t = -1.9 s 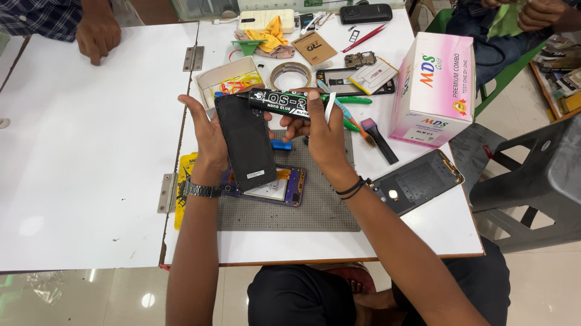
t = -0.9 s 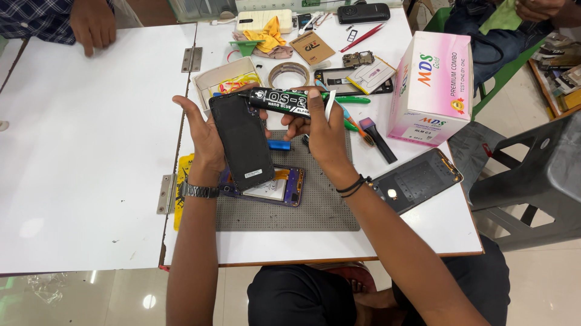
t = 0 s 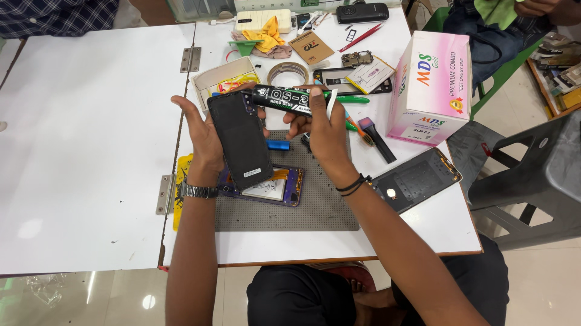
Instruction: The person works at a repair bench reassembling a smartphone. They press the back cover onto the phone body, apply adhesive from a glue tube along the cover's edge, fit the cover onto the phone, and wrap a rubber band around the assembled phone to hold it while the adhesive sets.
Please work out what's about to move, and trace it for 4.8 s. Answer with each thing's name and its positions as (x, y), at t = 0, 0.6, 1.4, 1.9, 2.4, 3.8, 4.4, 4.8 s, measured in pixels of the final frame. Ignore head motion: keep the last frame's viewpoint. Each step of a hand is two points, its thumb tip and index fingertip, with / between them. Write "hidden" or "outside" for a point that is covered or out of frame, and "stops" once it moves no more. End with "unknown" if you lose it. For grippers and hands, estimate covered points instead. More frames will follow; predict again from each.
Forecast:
phone back cover, black inside and purple outside: (241, 140) (237, 137) (235, 133) (239, 137) (235, 135) (219, 125) (208, 120) (199, 119)
black glue tube: (285, 100) (290, 98) (286, 101) (289, 98) (287, 100) (276, 113) (273, 116) (272, 119)
left hand: (169, 98)/(254, 84) (165, 101)/(244, 82) (161, 100)/(234, 82) (167, 98)/(248, 83) (164, 99)/(238, 80) (142, 105)/(212, 70) (123, 110)/(192, 66) (111, 112)/(178, 69)
right hand: (317, 87)/(295, 93) (320, 86)/(298, 93) (316, 89)/(294, 95) (318, 88)/(296, 91) (317, 89)/(295, 94) (303, 98)/(286, 110) (297, 100)/(284, 112) (294, 102)/(282, 114)

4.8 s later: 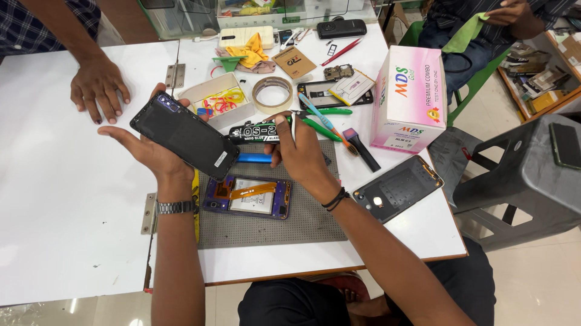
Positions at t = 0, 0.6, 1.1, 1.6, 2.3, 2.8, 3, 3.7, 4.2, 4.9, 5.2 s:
phone back cover, black inside and purple outside: (184, 135) (175, 134) (169, 134) (166, 134) (165, 135) (179, 136) (173, 139) (199, 139) (219, 144) (237, 142) (241, 145)
black glue tube: (258, 133) (259, 134) (259, 135) (262, 129) (267, 117) (307, 106) (309, 111) (303, 111) stops
left hand: (92, 132)/(162, 87) (79, 138)/(143, 88) (70, 145)/(132, 91) (69, 148)/(125, 93) (71, 153)/(124, 98) (101, 124)/(132, 105) (102, 119)/(139, 102) (140, 110)/(173, 92) (181, 106)/(187, 105) (214, 116)/(205, 115) (227, 122)/(210, 126)
right hand: (279, 116)/(268, 128) (278, 116)/(270, 131) (279, 115)/(271, 131) (284, 112)/(272, 125) (298, 99)/(278, 121) (335, 93)/(315, 114) (327, 98)/(312, 121) (319, 99)/(303, 117) stops

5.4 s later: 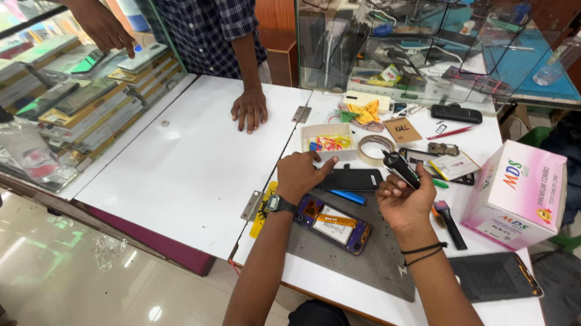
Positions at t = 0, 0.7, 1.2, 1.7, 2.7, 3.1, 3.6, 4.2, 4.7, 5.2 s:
black glue tube: (402, 169) (369, 174) (363, 174) (277, 151) (312, 147) (322, 150) (346, 165) (350, 173) stops
left hand: (336, 160)/(317, 162) (375, 185)/(370, 161) (362, 177)/(363, 165) (262, 149)/(273, 131) (321, 147)/(319, 139) (334, 154)/(326, 145) (353, 172)/(347, 151) (359, 180)/(354, 160) (360, 183)/(354, 162) (356, 186)/(354, 163)
right hand: (421, 163)/(401, 170) (393, 167)/(370, 175) (396, 167)/(367, 176) (462, 160)/(440, 161) (393, 190)/(403, 189) (406, 188)/(406, 184) (391, 164)/(387, 156) (383, 165)/(381, 158) (382, 167)/(380, 157) (385, 169)/(384, 160)

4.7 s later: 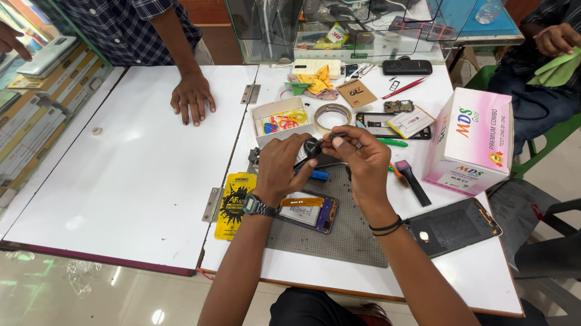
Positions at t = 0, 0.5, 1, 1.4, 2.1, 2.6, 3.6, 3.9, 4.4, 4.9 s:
black glue tube: (306, 152) (306, 153) (307, 157) (313, 152) (312, 150) (316, 152) (318, 152) (317, 153) (318, 158) (315, 152)
small black glue cap: (332, 138) (339, 140) (328, 149) (329, 145) (331, 139) (336, 141) (329, 146) (329, 146) hidden hidden
left hand: (317, 160)/(309, 138) (315, 163)/(309, 139) (316, 167)/(312, 145) (324, 162)/(315, 139) (324, 160)/(315, 136) (328, 161)/(321, 136) (335, 162)/(320, 138) (334, 162)/(319, 138) (333, 167)/(320, 143) (330, 161)/(314, 138)
right hand: (336, 139)/(333, 129) (340, 142)/(338, 131) (324, 150)/(334, 154) (330, 143)/(334, 140) (335, 138)/(334, 136) (339, 139)/(350, 137) (329, 144)/(337, 148) (331, 145)/(341, 151) (329, 142)/(344, 155) (328, 143)/(335, 145)

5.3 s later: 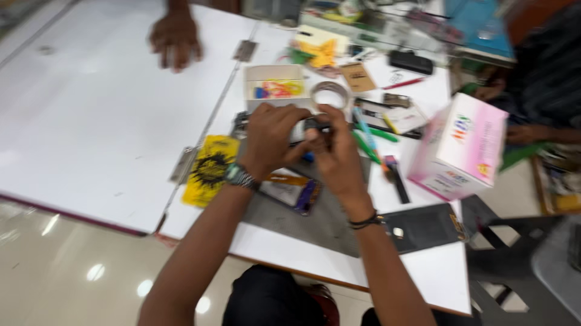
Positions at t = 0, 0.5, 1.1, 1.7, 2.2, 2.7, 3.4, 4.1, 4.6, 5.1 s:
phone back cover, black inside and purple outside: (324, 139) (324, 139) (324, 139) (300, 132) (295, 128) (313, 138) (294, 157) (271, 174) stops
black glue tube: (301, 129) (313, 116) (343, 100) (345, 92) stops
left hand: (316, 138)/(306, 118) (311, 132)/(287, 93) (298, 163)/(283, 97) (288, 159)/(282, 104) (281, 152)/(277, 89) (280, 159)/(274, 76) (183, 84)/(220, 45) (186, 75)/(218, 57) (197, 75)/(225, 60) (270, 96)/(266, 90)
right hand: (310, 134)/(320, 108) (322, 135)/(322, 112) (351, 119)/(347, 99) (363, 127)/(352, 102) (348, 104)/(357, 90) (391, 96)/(331, 120) (285, 181)/(301, 137) (265, 202)/(275, 155) (264, 205)/(272, 160) (266, 210)/(273, 163)

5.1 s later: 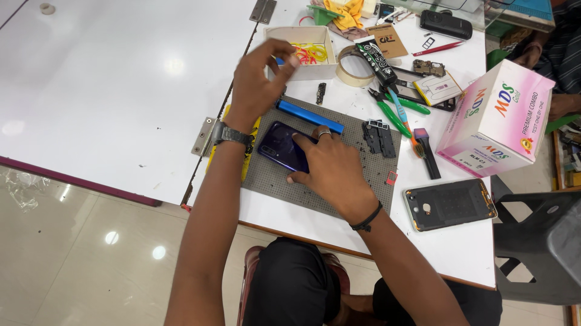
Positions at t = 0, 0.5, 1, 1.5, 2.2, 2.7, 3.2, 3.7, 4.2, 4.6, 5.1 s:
phone back cover, black inside and purple outside: (292, 150) (291, 152) (294, 155) (295, 153) (316, 96) (321, 97) (339, 105) (367, 95) (363, 90) (347, 82) (307, 58)
purple smartphone body: (291, 155) (291, 155) (291, 155) (301, 157) (326, 96) (333, 97) (358, 105) (384, 95) (385, 89) (368, 81) (324, 58)
left hand: (297, 62)/(291, 55) (318, 97)/(307, 91) (312, 91)/(299, 92) (299, 75)/(286, 93) (319, 74)/(316, 74) (330, 84)/(323, 78) (348, 110)/(337, 87) (353, 122)/(333, 121) (346, 112)/(327, 110) (350, 119)/(336, 106) (333, 93)/(313, 77)
right hand: (289, 184)/(297, 135) (291, 183)/(299, 138) (297, 177)/(306, 130) (294, 180)/(304, 132) (319, 101)/(329, 86) (337, 95)/(337, 86) (361, 89)/(359, 75) (418, 74)/(410, 63) (402, 77)/(392, 64) (375, 86)/(361, 74) (334, 99)/(328, 93)

